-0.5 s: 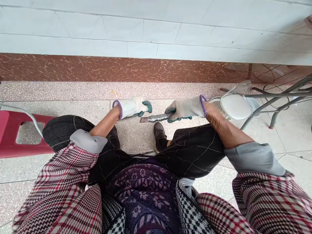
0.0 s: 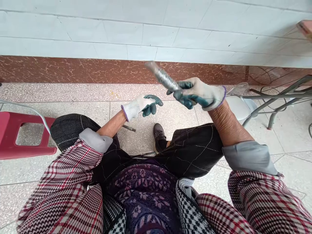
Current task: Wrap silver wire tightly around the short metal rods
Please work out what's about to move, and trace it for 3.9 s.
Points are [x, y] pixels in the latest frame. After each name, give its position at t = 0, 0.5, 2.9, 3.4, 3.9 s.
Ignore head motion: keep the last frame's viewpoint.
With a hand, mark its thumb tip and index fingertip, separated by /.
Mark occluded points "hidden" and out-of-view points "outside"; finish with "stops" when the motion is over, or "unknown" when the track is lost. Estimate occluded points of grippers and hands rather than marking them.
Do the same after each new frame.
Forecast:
metal rod with thick silver wire coil: [169, 83] hidden hidden hidden [163, 93]
metal rod with small wire winding: [127, 127] hidden hidden [147, 120] [134, 121]

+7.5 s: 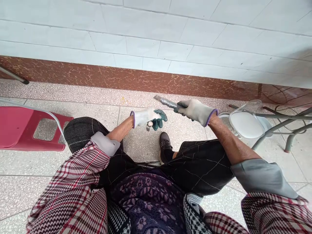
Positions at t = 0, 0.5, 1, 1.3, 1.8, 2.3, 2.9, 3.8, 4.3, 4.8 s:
metal rod with thick silver wire coil: hidden [202, 74] [190, 80] [166, 126] [176, 92] [169, 108] [178, 85] [172, 115] [184, 86] [192, 83]
metal rod with small wire winding: hidden [148, 120] [144, 121] [146, 123] [151, 126] [146, 125] [139, 124] hidden hidden [150, 130]

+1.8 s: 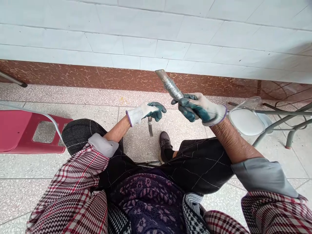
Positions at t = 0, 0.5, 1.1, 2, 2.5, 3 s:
metal rod with thick silver wire coil: [174, 91] [168, 107] [176, 85] [171, 114] [182, 85] [190, 82]
metal rod with small wire winding: [150, 125] [145, 125] [138, 124] hidden hidden [149, 130]
left hand: [160, 112]/[164, 113] [160, 114]/[162, 113] [164, 110]/[165, 111] [163, 119]/[164, 116] unknown
right hand: [176, 103]/[174, 106] [168, 113]/[173, 113] [176, 93]/[175, 97] [174, 111]/[180, 117] [180, 94]/[184, 98] [187, 88]/[183, 90]

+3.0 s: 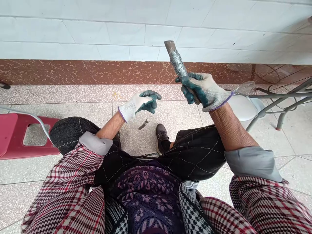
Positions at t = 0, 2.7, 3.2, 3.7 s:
metal rod with thick silver wire coil: [181, 70] [163, 104] [166, 91] [160, 117]
metal rod with small wire winding: [144, 124] hidden [133, 121] hidden
right hand: [179, 78]/[175, 80] [170, 114]/[170, 111] [168, 102]/[172, 100] [166, 121]/[167, 119]

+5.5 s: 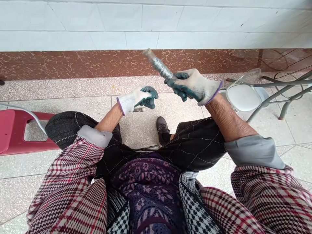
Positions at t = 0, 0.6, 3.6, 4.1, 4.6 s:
metal rod with thick silver wire coil: [165, 72] [216, 31] [160, 104] [163, 86] [156, 93]
metal rod with small wire winding: [139, 110] [145, 113] [146, 112] hidden hidden
left hand: [156, 98]/[156, 98] [158, 104]/[160, 100] [155, 99]/[155, 99] [155, 102]/[155, 101] unknown
right hand: [163, 85]/[168, 87] [206, 45]/[201, 52] [169, 111]/[168, 108] [168, 96]/[173, 94] [162, 105]/[163, 103]

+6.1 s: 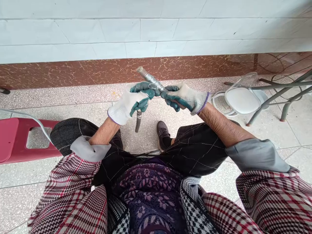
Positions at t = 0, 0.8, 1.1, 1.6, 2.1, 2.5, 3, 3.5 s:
metal rod with thick silver wire coil: [157, 85] [194, 46] [191, 46] [179, 57] [165, 68] [156, 121] [174, 58] [160, 100]
metal rod with small wire winding: [138, 120] [131, 123] [141, 126] [147, 118] [150, 122] [140, 118] [144, 121] [138, 112]
left hand: [154, 94]/[151, 94] [150, 110]/[149, 109] [150, 116]/[155, 112] [158, 112]/[163, 104] [155, 92]/[156, 92] [152, 104]/[152, 102] [154, 99]/[155, 100] [149, 96]/[149, 97]
right hand: [157, 96]/[161, 97] [182, 62]/[187, 66] [183, 66]/[188, 65] [179, 78]/[182, 78] [168, 86]/[173, 85] [164, 122]/[167, 117] [174, 81]/[170, 77] [163, 104]/[168, 99]

